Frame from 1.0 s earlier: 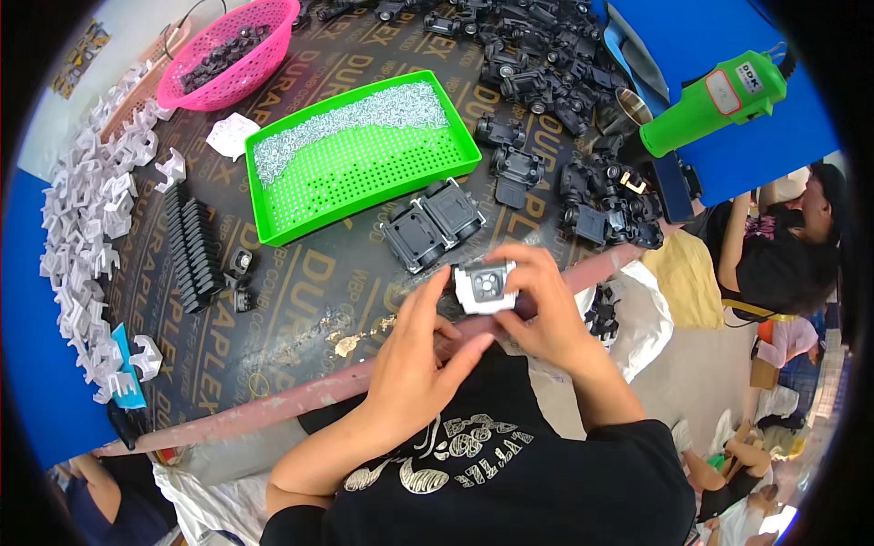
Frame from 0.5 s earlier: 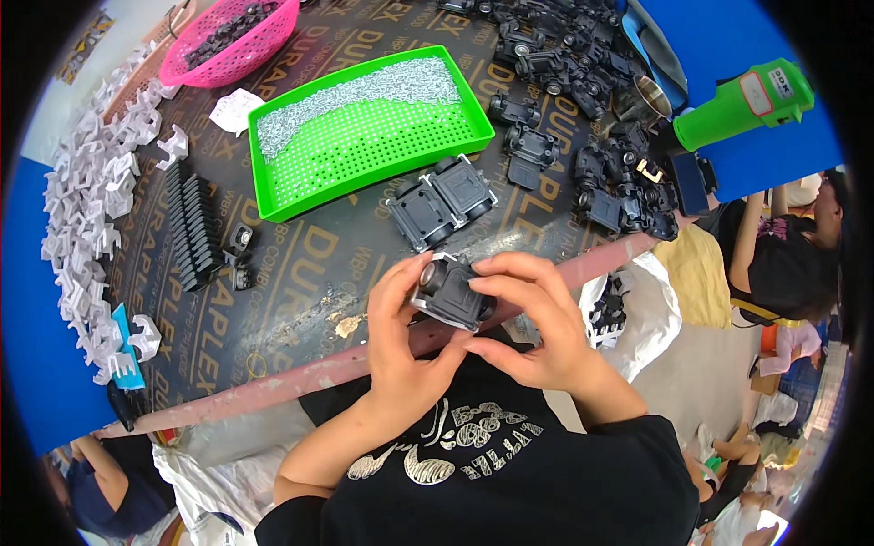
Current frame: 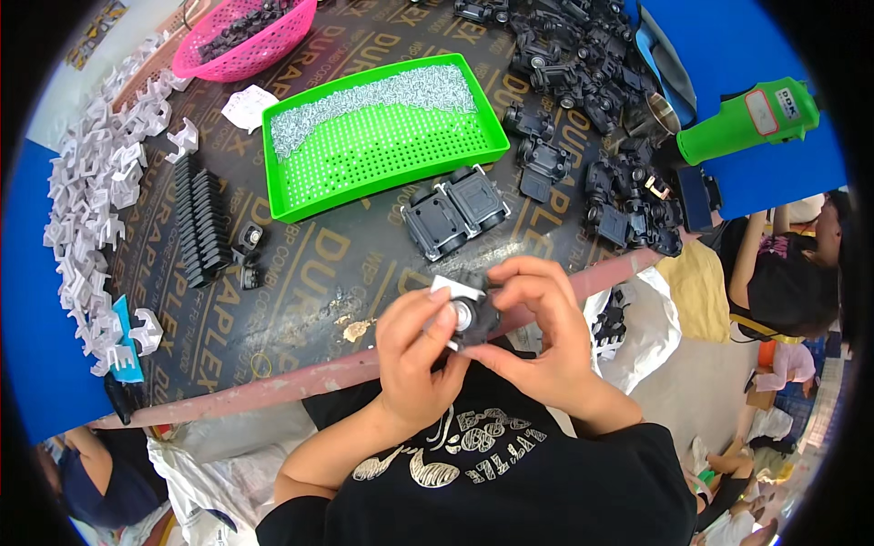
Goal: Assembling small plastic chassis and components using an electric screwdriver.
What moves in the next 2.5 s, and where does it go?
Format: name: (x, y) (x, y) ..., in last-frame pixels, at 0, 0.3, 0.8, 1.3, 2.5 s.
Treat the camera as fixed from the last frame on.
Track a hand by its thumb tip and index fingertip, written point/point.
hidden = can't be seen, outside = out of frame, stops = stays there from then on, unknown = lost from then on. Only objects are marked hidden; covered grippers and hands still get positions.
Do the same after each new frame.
black toy chassis with white cab: (463, 313) (561, 215) (472, 191) (450, 191) (450, 191)
black toy chassis assembly: (436, 222) (436, 222) (391, 247) hidden hidden
black toy chassis assembly: (477, 199) (477, 199) (425, 218) hidden (363, 223)
small black square part with silver disc: (251, 236) (251, 236) (251, 236) (251, 236) (224, 205)
left hand: (470, 332)/(450, 305) (462, 306)/(395, 237) (396, 287)/(348, 210) (188, 260)/(135, 210) (151, 186)/(197, 172)
right hand: (472, 346)/(504, 312) (551, 241)/(573, 236) (471, 193)/(480, 186) (307, 254)/(269, 226) (226, 229)/(210, 183)

